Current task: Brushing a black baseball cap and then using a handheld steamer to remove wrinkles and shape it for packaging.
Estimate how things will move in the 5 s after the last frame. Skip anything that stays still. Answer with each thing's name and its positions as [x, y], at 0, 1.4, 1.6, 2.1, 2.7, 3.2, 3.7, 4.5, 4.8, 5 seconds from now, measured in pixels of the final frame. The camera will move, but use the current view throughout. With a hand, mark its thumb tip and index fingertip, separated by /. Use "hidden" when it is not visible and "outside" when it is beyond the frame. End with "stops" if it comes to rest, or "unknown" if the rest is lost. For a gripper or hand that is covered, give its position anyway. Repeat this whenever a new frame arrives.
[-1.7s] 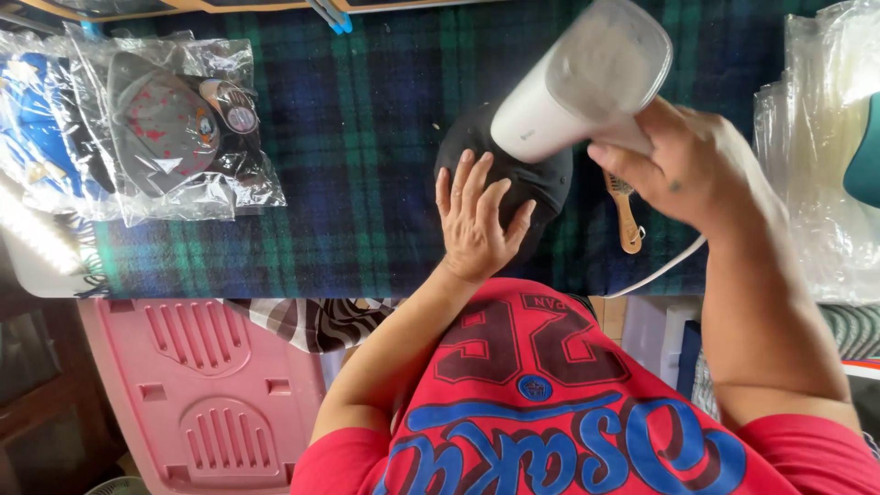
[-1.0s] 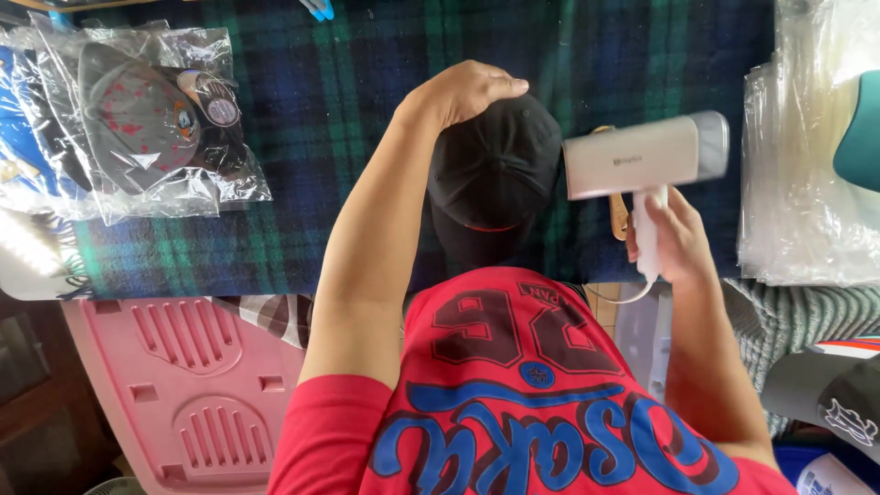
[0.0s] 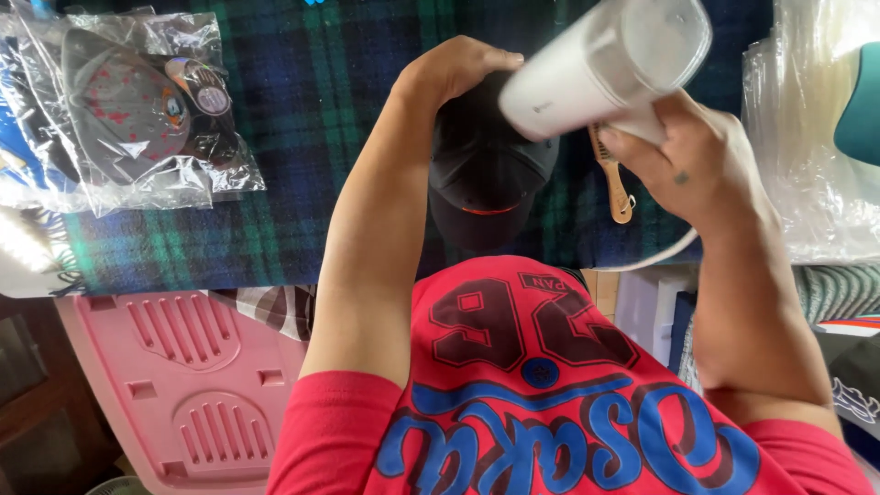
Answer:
white handheld steamer: [605, 69] [650, 128] [650, 76] [614, 28] [641, 164] [597, 86] [573, 95] [648, 112] [612, 58] [610, 21]
left hand: [521, 63]/[514, 75] [524, 58]/[521, 67] [525, 57]/[520, 70] [517, 65]/[509, 90] [511, 53]/[521, 75] [457, 94]/[448, 65] [444, 115]/[434, 85] [444, 114]/[438, 86] stops
right hand: [615, 140]/[633, 115] [645, 174]/[643, 180] [650, 141]/[646, 136] [624, 79]/[631, 67] [638, 198]/[633, 207] [605, 155]/[626, 121] [588, 164]/[614, 127] [653, 150]/[647, 157] [625, 121]/[643, 120] [632, 55]/[631, 54]

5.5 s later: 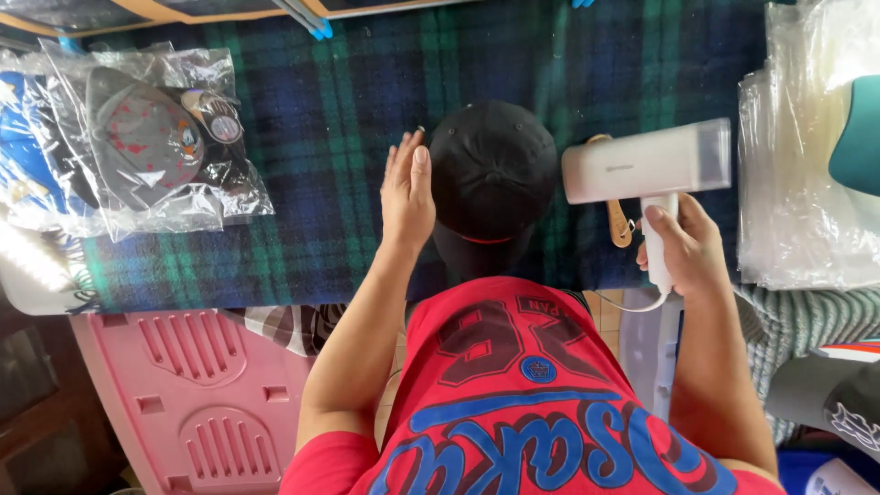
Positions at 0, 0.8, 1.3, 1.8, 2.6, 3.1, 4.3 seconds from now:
white handheld steamer: [646, 165] [384, 109] [522, 102] [570, 104] [433, 120] [570, 103] [507, 44]
left hand: [421, 155]/[422, 132] [365, 177]/[343, 142] [470, 154]/[460, 103] [510, 138]/[500, 111] [406, 168]/[398, 120] [523, 143]/[498, 107] [438, 101]/[445, 84]
right hand: [650, 208]/[650, 209] [493, 203]/[536, 152] [491, 205]/[553, 130] [492, 202]/[558, 140] [492, 207]/[556, 133] [493, 207]/[550, 138] [515, 184]/[550, 127]

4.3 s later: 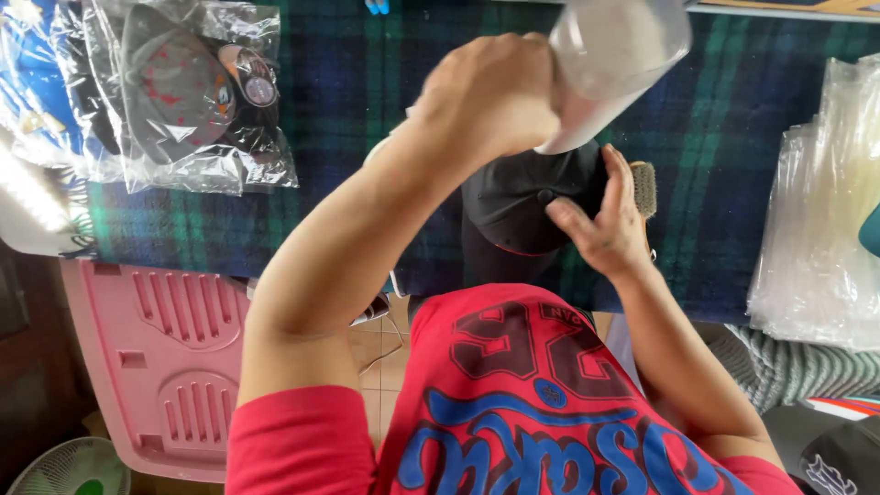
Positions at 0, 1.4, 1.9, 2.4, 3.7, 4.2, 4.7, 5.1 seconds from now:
white handheld steamer: [608, 66] [420, 142] [399, 163] [408, 162] [505, 201] [465, 255] [513, 225] [470, 255]
black baseball cap: [528, 199] [527, 201] [528, 204] [536, 206] [538, 181] stops
left hand: [523, 112]/[528, 94] [415, 187]/[413, 171] [396, 196]/[391, 194] [423, 199]/[445, 183] [503, 249]/[477, 206] [457, 241]/[454, 229] [505, 274]/[476, 241] [488, 289]/[449, 254]
right hand: [564, 202]/[609, 150] [563, 141]/[564, 111] [567, 127]/[558, 115] [619, 156]/[576, 152] [544, 107]/[542, 83] [545, 105]/[546, 85] [547, 107]/[547, 89] [548, 109]/[544, 70]

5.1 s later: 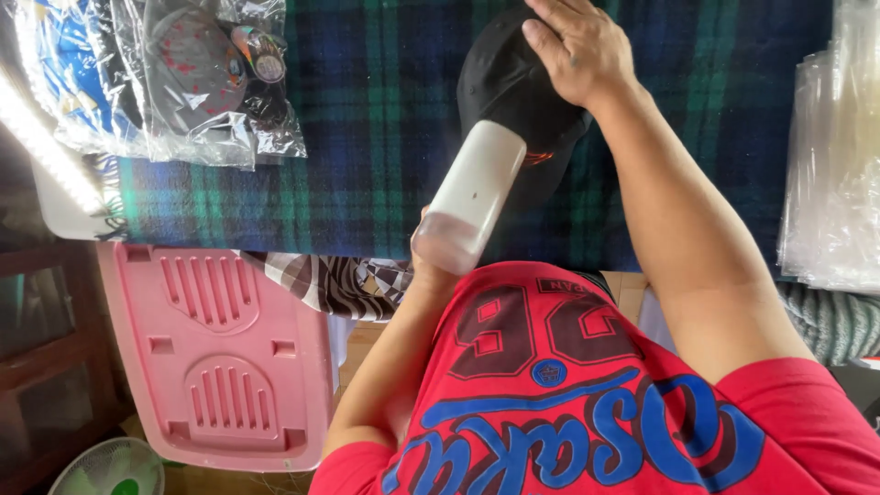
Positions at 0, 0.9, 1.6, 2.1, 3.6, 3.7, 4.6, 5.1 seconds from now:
white handheld steamer: [470, 197] [402, 97] [397, 41] outside [602, 168] [598, 179] [608, 187] [627, 153]
left hand: [489, 228]/[450, 199] [415, 134]/[411, 126] [396, 91]/[389, 96] [482, 37]/[457, 19] [530, 7]/[536, 2] stops
right hand: [533, 23]/outside [532, 23]/outside [550, 9]/outside [580, 13]/[580, 32] [595, 224]/[615, 218] [588, 233]/[607, 224] [578, 176]/[599, 190] [623, 166]/[633, 181]

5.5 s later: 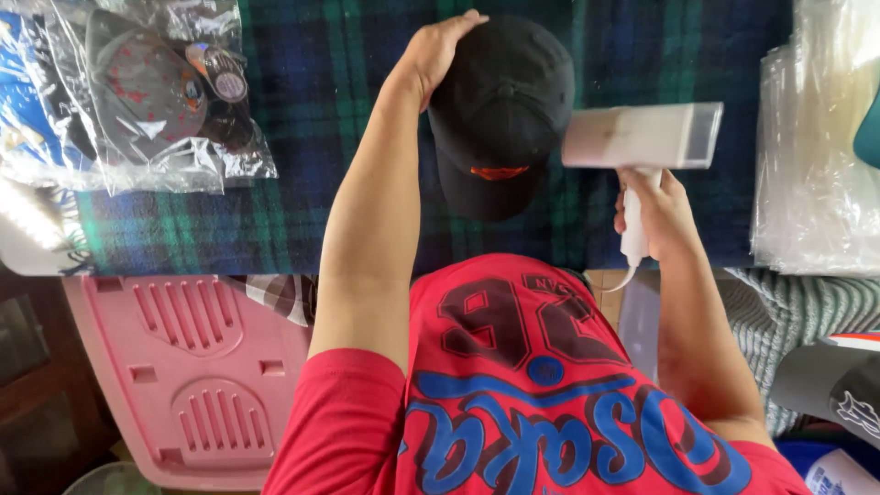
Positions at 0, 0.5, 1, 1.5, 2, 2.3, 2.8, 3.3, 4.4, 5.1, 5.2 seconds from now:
white handheld steamer: [641, 140] [557, 222] [427, 204] [591, 201] [525, 227] [445, 199] [632, 205] [620, 15] [657, 61] [668, 34] [644, 79]
left hand: [471, 16]/[483, 14] [442, 181]/[453, 180] [412, 185]/[443, 188] [445, 178]/[454, 179] [442, 177]/[453, 179] [435, 189]/[444, 188] [428, 144]/[419, 130] [476, 26]/[508, 12] outside/[503, 11] stops
right hand: [623, 172]/[624, 184] [561, 258]/[575, 219] [457, 240]/[478, 213] [608, 229]/[616, 205] [556, 267]/[558, 224] [474, 236]/[489, 206] [628, 248]/[611, 238] [613, 82]/[641, 51] [661, 90]/[650, 105] [658, 69]/[653, 82] [646, 103]/[637, 126]

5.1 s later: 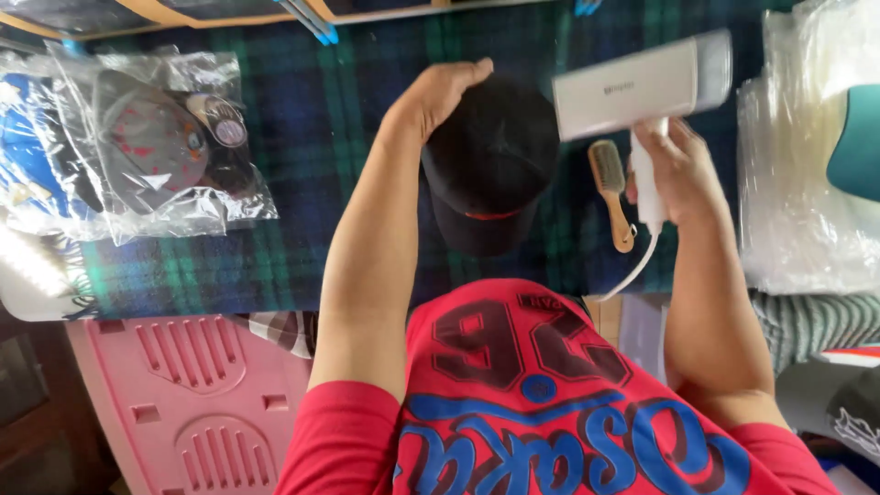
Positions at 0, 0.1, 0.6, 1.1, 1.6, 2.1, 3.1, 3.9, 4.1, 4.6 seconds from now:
white handheld steamer: [641, 89] [621, 126] [637, 64] [687, 130] [381, 67] [569, 61] [469, 82] [345, 78] [357, 115] [368, 106]
left hand: [487, 60]/[487, 62] [482, 63]/[485, 64] [486, 63]/[486, 66] [510, 139]/[504, 113] [383, 144]/[379, 132] [477, 116]/[495, 73] [421, 134]/[404, 112] [338, 134]/[338, 126] [355, 176]/[354, 166] [372, 175]/[368, 166]
right hand: [633, 122]/[629, 130] [624, 148]/[618, 167] [633, 105]/[630, 111] [626, 183]/[644, 181] [480, 171]/[484, 150] [483, 184]/[482, 163] [484, 185]/[483, 161] [486, 183]/[494, 156] [501, 141]/[504, 139] [521, 117]/[527, 80]

